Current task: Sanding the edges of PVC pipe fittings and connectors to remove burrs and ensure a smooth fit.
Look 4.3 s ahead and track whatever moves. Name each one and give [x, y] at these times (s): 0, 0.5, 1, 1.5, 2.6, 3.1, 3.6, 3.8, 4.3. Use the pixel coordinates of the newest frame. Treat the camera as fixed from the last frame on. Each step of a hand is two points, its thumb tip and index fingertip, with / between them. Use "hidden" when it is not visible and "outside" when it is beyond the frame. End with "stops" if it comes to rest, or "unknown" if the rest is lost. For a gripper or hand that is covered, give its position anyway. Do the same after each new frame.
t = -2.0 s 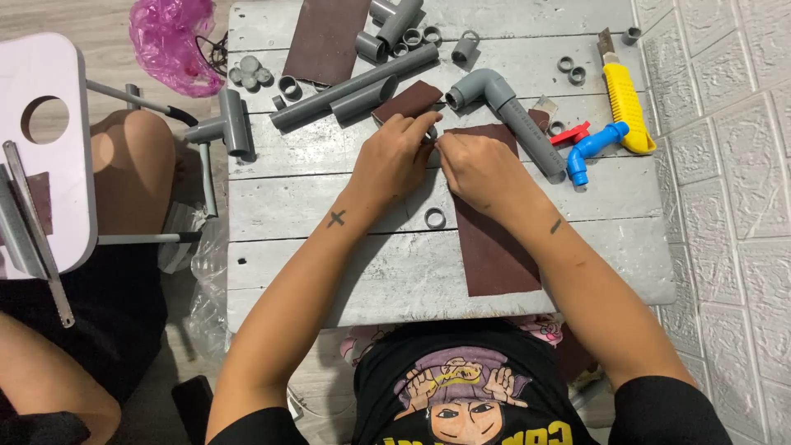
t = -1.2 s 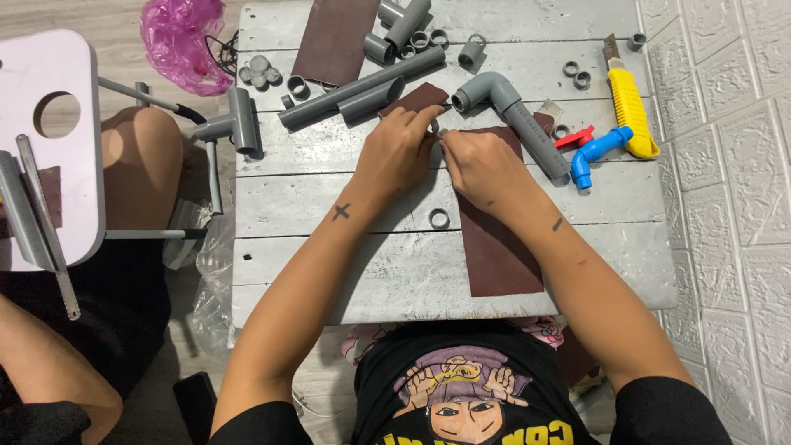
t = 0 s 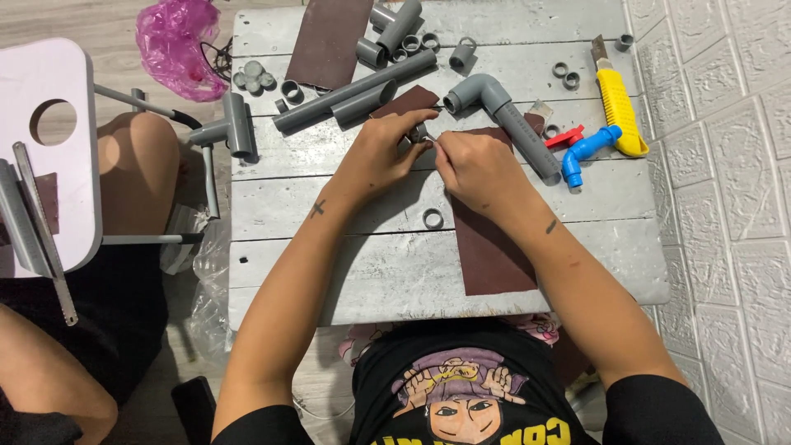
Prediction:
small gray PVC ring: [418, 133] [420, 135] [422, 133] [425, 126] [417, 121] [387, 102] [370, 90] [384, 94] [421, 112]
small thin metal blade: [429, 138] [425, 141] hidden hidden [425, 127] [434, 114] [430, 125] [429, 122] [435, 120]
left hand: [425, 146]/[433, 115] [420, 147]/[430, 118] [421, 147]/[432, 118] [423, 137]/[429, 110] [418, 131]/[425, 103] [407, 114]/[408, 78] [354, 83]/[385, 57] [372, 88]/[388, 64] [416, 112]/[429, 90]
right hand: [437, 141]/[446, 155] [442, 147]/[441, 153] [445, 141]/[442, 147] [454, 140]/[444, 144] [450, 133]/[441, 137] [446, 122]/[439, 111] [437, 134]/[434, 126] [435, 130]/[436, 130] [433, 123]/[437, 136]

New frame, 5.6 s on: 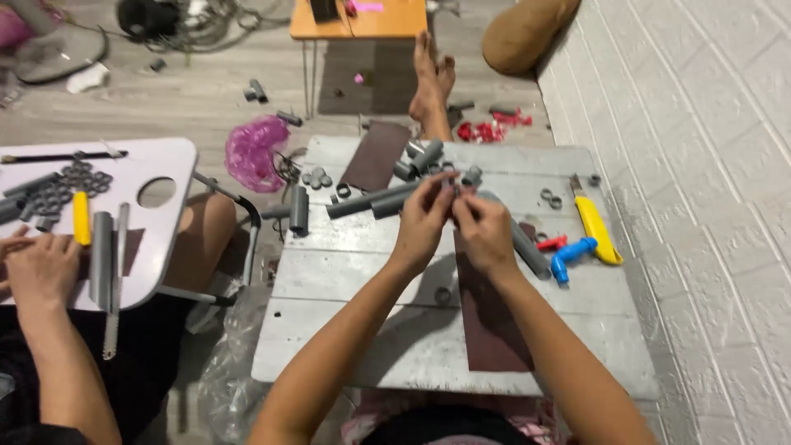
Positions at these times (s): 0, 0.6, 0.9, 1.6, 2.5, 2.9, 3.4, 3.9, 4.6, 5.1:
small gray PVC ring: [450, 184] [437, 178] [436, 177] [440, 182] [435, 185] [443, 187] [439, 186] [440, 184] [408, 167] [411, 180]
left hand: [451, 190]/[458, 172] [440, 180]/[445, 169] [437, 176]/[444, 166] [437, 181]/[444, 172] [430, 182]/[437, 173] [437, 184]/[446, 177] [436, 184]/[444, 174] [437, 185]/[444, 174] [402, 166]/[412, 158] [428, 181]/[424, 176]
right hand: [458, 200]/[453, 221] [444, 189]/[441, 210] [440, 190]/[440, 214] [442, 190]/[442, 215] [450, 196]/[447, 219] [447, 198]/[445, 221] [442, 200]/[443, 223] [441, 196]/[441, 218] [432, 201]/[437, 226] [446, 199]/[448, 222]

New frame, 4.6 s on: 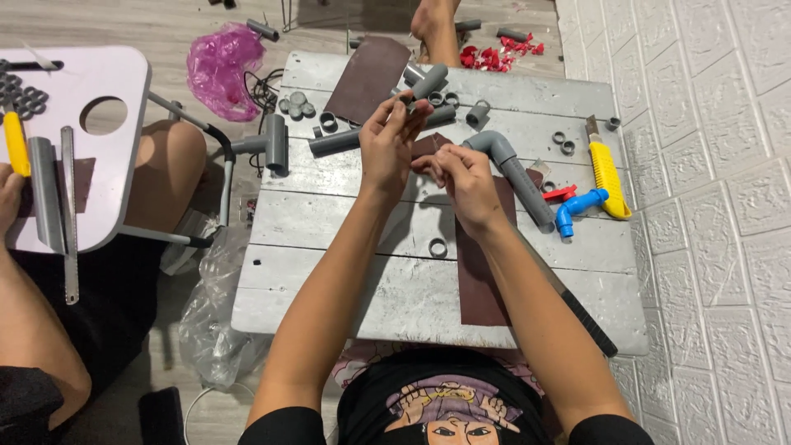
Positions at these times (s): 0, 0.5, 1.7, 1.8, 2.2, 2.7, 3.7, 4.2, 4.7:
small gray PVC ring: [405, 103] [409, 119] [441, 131] [443, 131] [437, 130] [436, 132] [447, 131] stops
left hand: [399, 101]/[411, 92] [428, 121]/[424, 115] [437, 130]/[441, 117] [439, 131]/[441, 118] [434, 130]/[432, 114] [432, 128]/[433, 116] [442, 126]/[442, 114] [444, 127]/[445, 113] [453, 129]/[451, 116]
right hand: [433, 146]/[438, 176] [449, 144]/[449, 171] [450, 134]/[443, 159] [447, 138]/[446, 160] [449, 143]/[447, 165] [438, 149]/[438, 172] [449, 143]/[443, 173] [451, 145]/[440, 171] [451, 139]/[444, 165]

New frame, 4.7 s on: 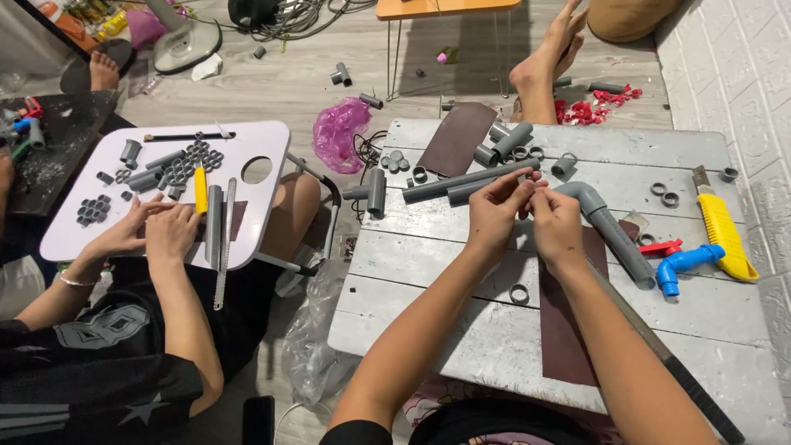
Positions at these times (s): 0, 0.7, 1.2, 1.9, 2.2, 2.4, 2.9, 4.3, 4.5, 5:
small gray PVC ring: [529, 180] [525, 176] [504, 178] [519, 186] [516, 186] [517, 188] [515, 184] [514, 184] [512, 182] [500, 178]
left hand: [535, 182]/[534, 170] [523, 178]/[523, 164] [498, 173]/[501, 163] [514, 184]/[517, 172] [512, 183]/[515, 170] [516, 185]/[516, 172] [513, 181]/[514, 168] [513, 179]/[516, 166] [510, 178]/[514, 166] [486, 166]/[503, 166]
right hand: [534, 190]/[526, 215] [529, 197]/[522, 222] [524, 203]/[516, 231] [522, 197]/[514, 223] [520, 200]/[513, 229] [520, 199]/[514, 228] [519, 200]/[510, 231] [519, 201]/[510, 232] [516, 204]/[509, 234] [526, 201]/[517, 231]

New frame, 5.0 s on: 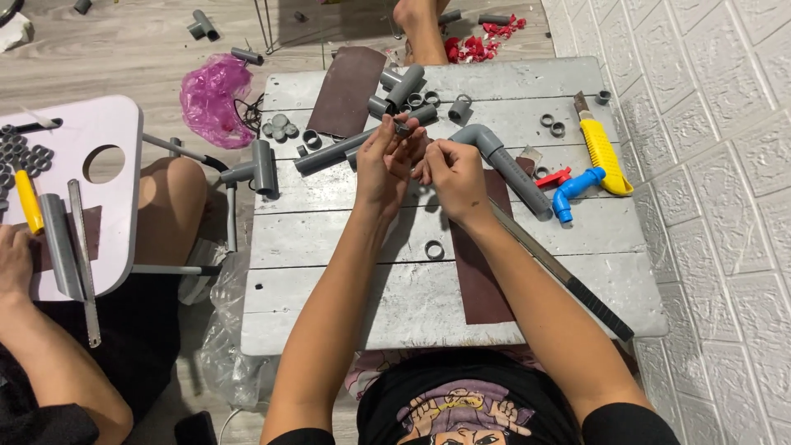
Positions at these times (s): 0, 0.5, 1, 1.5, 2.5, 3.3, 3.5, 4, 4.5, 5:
small gray PVC ring: [402, 127] [412, 127] [421, 129] [417, 124] [411, 126] [418, 128] [402, 119] [391, 150] [371, 236] [375, 238]
small thin metal blade: [419, 137] [419, 135] hidden hidden hidden hidden hidden [449, 165] [384, 242] [378, 246]
left hand: [384, 117]/[404, 114] [400, 120]/[409, 114] [417, 122]/[419, 114] [415, 117]/[417, 107] [408, 118]/[411, 106] [418, 124]/[418, 110] [401, 116]/[401, 103] [372, 146]/[389, 125] [358, 241]/[370, 220] [365, 239]/[380, 220]
right hand: [429, 150]/[425, 183] [421, 142]/[419, 176] [421, 139]/[419, 171] [420, 138]/[418, 173] [418, 136]/[413, 169] [419, 139]/[414, 167] [405, 157]/[407, 187] [453, 175]/[451, 216] [385, 244]/[399, 285] [378, 243]/[393, 281]

